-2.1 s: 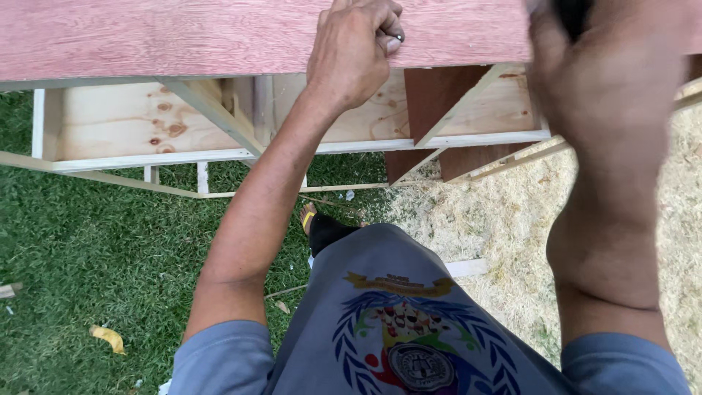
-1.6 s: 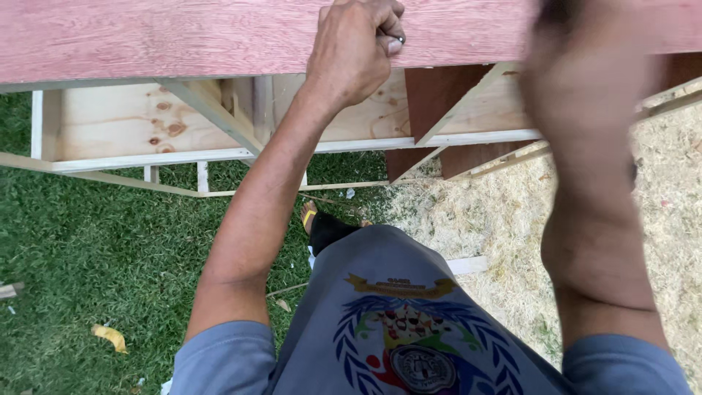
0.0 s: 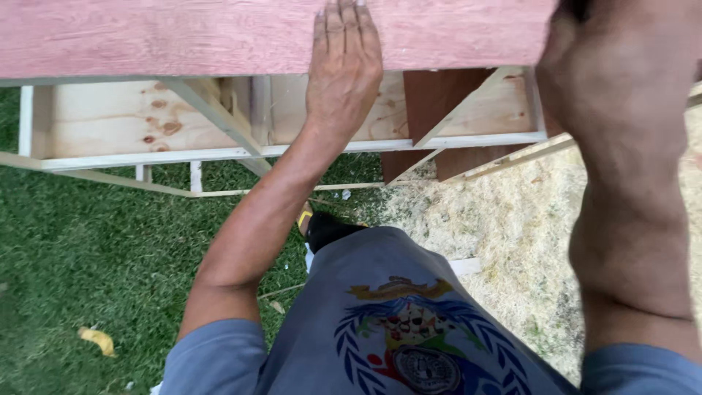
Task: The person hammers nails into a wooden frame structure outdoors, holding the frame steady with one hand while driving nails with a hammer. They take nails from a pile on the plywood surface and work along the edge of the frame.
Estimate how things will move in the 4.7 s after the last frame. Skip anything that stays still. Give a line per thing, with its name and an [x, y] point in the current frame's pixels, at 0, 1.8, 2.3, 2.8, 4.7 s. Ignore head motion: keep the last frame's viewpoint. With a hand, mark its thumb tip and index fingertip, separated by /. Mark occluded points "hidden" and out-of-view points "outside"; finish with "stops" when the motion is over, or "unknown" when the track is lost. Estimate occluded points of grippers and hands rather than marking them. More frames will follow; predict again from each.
black claw hammer: [577, 11] [469, 38] [465, 46] [469, 50] hidden
right hand: [573, 25]/[562, 10] outside outside [442, 1]/[451, 16] outside/[481, 1]

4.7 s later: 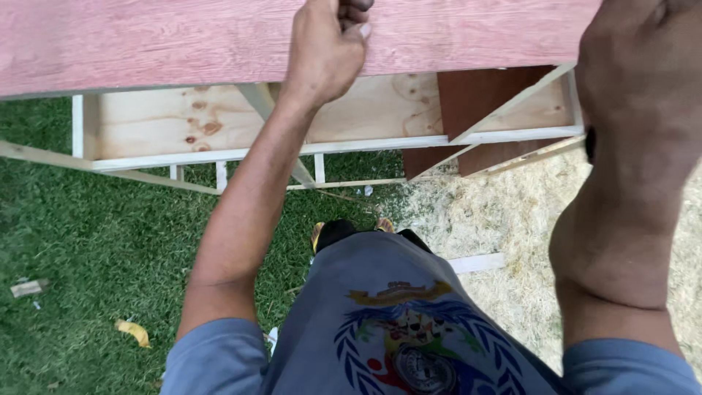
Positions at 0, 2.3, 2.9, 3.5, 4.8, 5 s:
black claw hammer: hidden [467, 56] [470, 51] [474, 64] [431, 80] outside
small metal nail: hidden hidden hidden [324, 34] [323, 53] [323, 56]
left hand: [359, 25]/[363, 6] outside outside/[320, 3] [314, 29]/[319, 22] [313, 49]/[318, 45] [305, 78]/[283, 46]
right hand: outside outside/[470, 5] outside/[467, 6] [422, 52]/[449, 26] [426, 61]/[429, 39] [512, 43]/[526, 12]

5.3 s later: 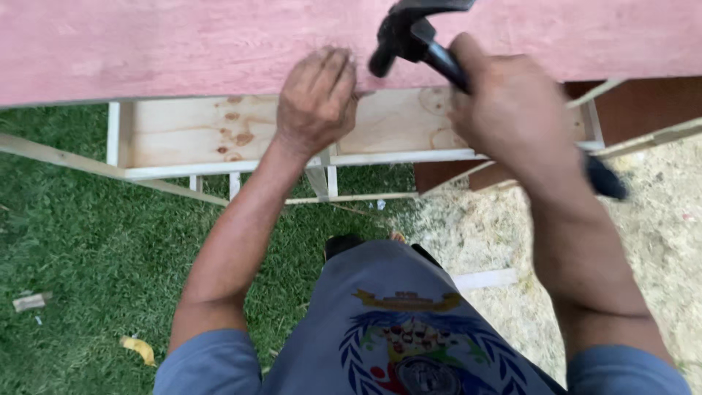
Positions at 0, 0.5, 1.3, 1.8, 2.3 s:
black claw hammer: [483, 90] [490, 78] [480, 100] [490, 61] [489, 60]
left hand: [356, 77]/[350, 57] [357, 82]/[352, 59] [372, 92]/[353, 66] unknown
right hand: [480, 85]/[481, 68] [489, 63]/[484, 37] [465, 88]/[466, 75] [481, 7]/[490, 17] [480, 1]/[491, 15]

